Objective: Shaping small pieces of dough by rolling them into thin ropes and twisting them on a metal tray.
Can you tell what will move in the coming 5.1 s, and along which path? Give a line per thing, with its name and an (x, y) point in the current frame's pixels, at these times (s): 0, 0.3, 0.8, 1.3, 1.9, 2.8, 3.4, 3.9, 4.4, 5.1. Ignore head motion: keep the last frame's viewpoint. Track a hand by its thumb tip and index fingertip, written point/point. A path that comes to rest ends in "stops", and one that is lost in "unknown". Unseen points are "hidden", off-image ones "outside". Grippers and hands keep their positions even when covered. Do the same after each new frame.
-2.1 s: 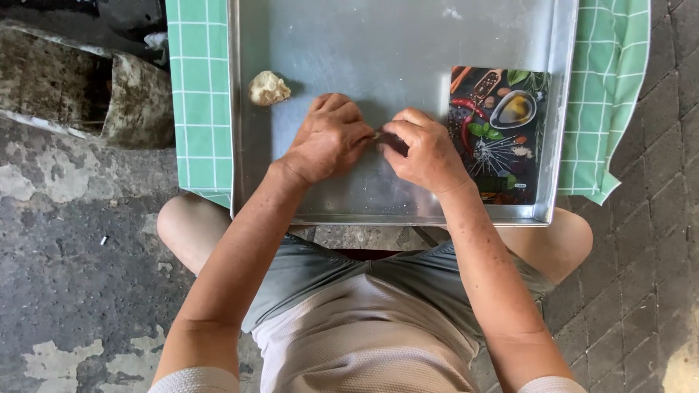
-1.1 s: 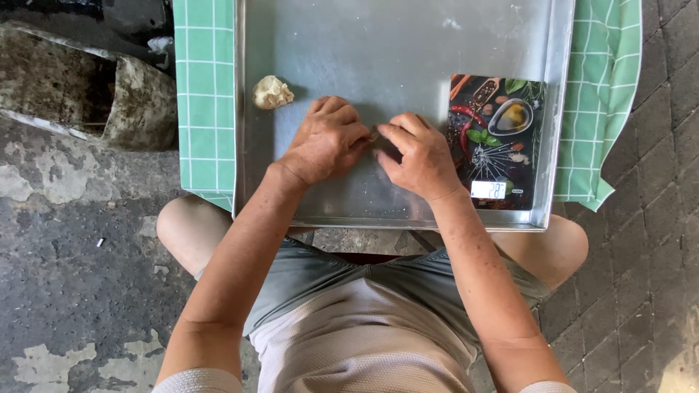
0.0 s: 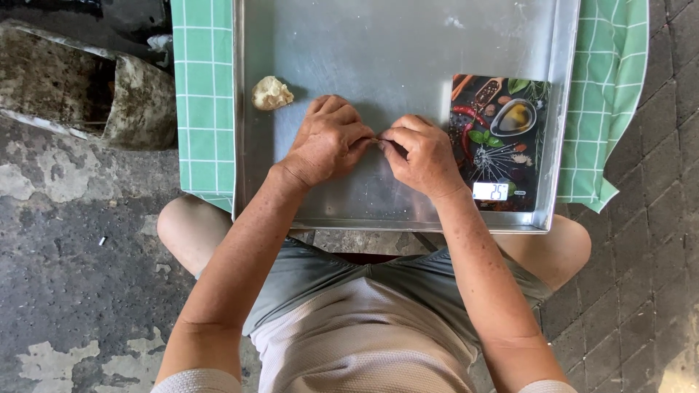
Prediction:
left hand: (370, 139)/(369, 136) (370, 138)/(365, 137) (363, 137)/(363, 131) (359, 140)/(358, 130) (356, 136)/(352, 132) (356, 133)/(353, 129) (356, 138)/(354, 131) (360, 141)/(358, 128) (358, 134)/(357, 131) (366, 136)/(360, 131)
right hand: (382, 142)/(383, 139) (382, 142)/(381, 136) (381, 142)/(381, 133) (378, 146)/(377, 129) (380, 140)/(378, 135) (380, 134)/(380, 132) stops

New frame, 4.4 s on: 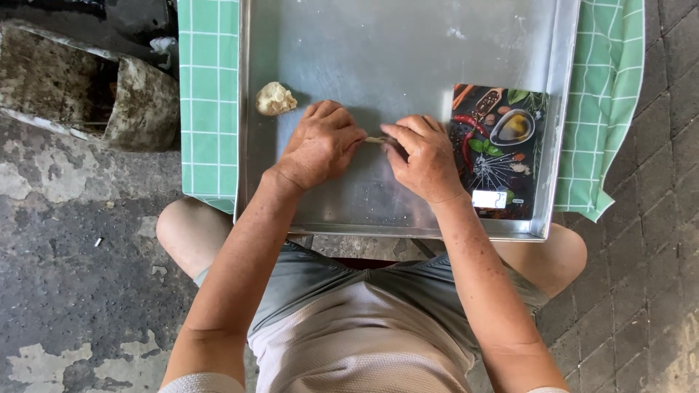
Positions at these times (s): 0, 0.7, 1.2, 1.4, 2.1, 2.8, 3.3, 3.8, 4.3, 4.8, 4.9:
right hand: (386, 145)/(384, 132) (387, 151)/(386, 137) (387, 150)/(386, 135) (387, 144)/(386, 143) (395, 147)/(388, 128) (377, 143)/(382, 129) (383, 146)/(387, 134) (398, 147)/(392, 130) (401, 151)/(393, 134) (394, 145)/(386, 136) (389, 143)/(384, 140)

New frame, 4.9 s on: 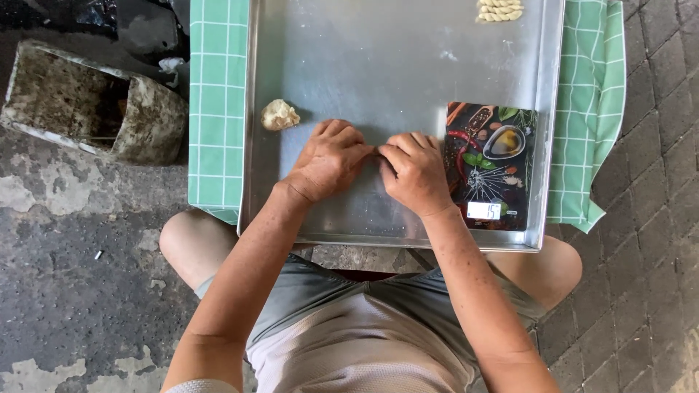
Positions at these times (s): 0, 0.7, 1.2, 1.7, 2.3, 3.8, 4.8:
thin dough rope: (376, 152) (370, 149) (369, 151) (364, 154) (369, 144) (368, 150) (375, 135)
left hand: (368, 152)/(367, 154) (366, 146)/(358, 151) (363, 148)/(358, 150) (357, 152)/(349, 151) (364, 147)/(359, 147) (354, 142)/(352, 145) (370, 159)/(369, 119)
right hand: (386, 156)/(382, 153) (378, 151)/(379, 153) (375, 156)/(376, 154) (378, 156)/(378, 155) (377, 153)/(375, 148) (389, 156)/(383, 147) (376, 163)/(384, 120)

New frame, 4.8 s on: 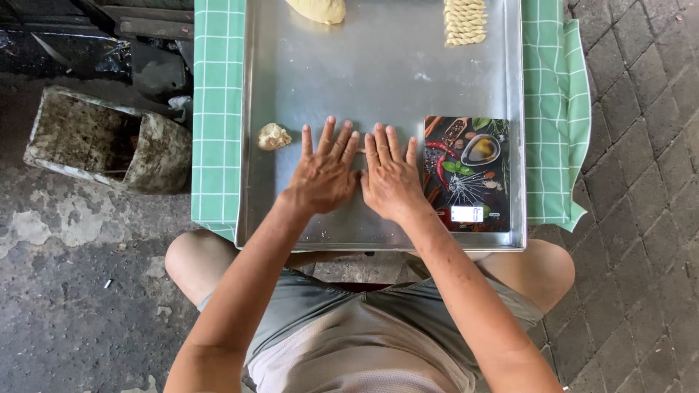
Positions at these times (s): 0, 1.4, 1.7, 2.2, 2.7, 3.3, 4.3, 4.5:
thin dough rope: (362, 151) (373, 189) (380, 188) (391, 186) (366, 165) (374, 168) hidden hidden
left hand: (357, 172)/(355, 136) (356, 173)/(352, 95) (377, 208)/(384, 120) (383, 205)/(381, 150) (358, 168)/(381, 136) (381, 174)/(384, 144) (292, 157)/(353, 114) (301, 210)/(326, 134)
right hand: (365, 176)/(369, 137) (394, 179)/(369, 119) (434, 158)/(407, 95) (419, 144)/(418, 82) (368, 132)/(391, 74) (393, 133)/(419, 92) (298, 245)/(313, 144) (302, 247)/(311, 149)

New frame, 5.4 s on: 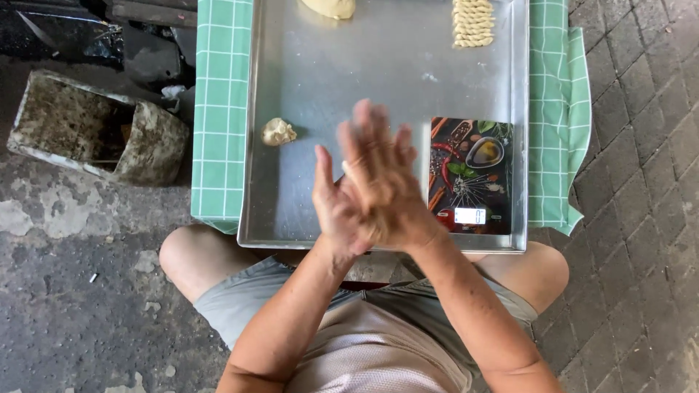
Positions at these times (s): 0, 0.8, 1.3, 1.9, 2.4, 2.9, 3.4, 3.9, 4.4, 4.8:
thin dough rope: (347, 168) (364, 181) (372, 188) (364, 167) (358, 164) (352, 161) (346, 157) (357, 156) (360, 154) (361, 142)
left hand: (317, 151)/(376, 116) (341, 134)/(406, 118) (320, 144)/(378, 130) (375, 200)/(360, 154) (389, 171)/(374, 127) (391, 170)/(386, 122) (334, 171)/(344, 141) (341, 154)/(338, 159) (342, 196)/(356, 159) (351, 177)/(357, 141)
right hand: (342, 216)/(350, 129) (325, 240)/(331, 137) (419, 157)/(426, 94) (542, 157)/(548, 117) (528, 107)/(566, 87) (510, 113)/(550, 87) (507, 112)/(539, 84) (370, 160)/(372, 160) (363, 208)/(363, 159) (364, 185)/(367, 140)

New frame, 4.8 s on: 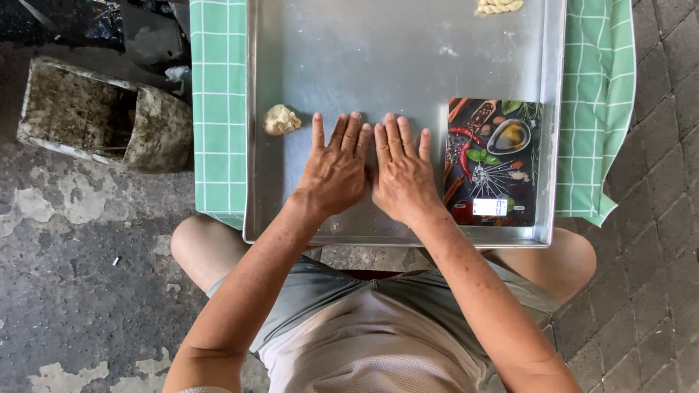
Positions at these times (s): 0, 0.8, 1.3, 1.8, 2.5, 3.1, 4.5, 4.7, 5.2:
thin dough rope: (372, 129) (368, 124) (369, 155) (372, 143) (372, 133) (374, 119) (375, 91) (374, 89) (371, 81)
left hand: (362, 168)/(367, 128) (345, 124)/(340, 122) (353, 204)/(368, 164) (359, 186)/(368, 144) (363, 182)/(369, 139) (361, 147)/(364, 102) (362, 124)/(364, 80) (363, 134)/(365, 88) (361, 116)/(362, 71)
right hand: (375, 175)/(378, 127) (392, 131)/(389, 129) (377, 207)/(372, 161) (379, 193)/(379, 141) (377, 186)/(373, 139) (381, 151)/(387, 104) (381, 128)/(387, 82) (380, 135)/(380, 88) (378, 120)/(380, 72)

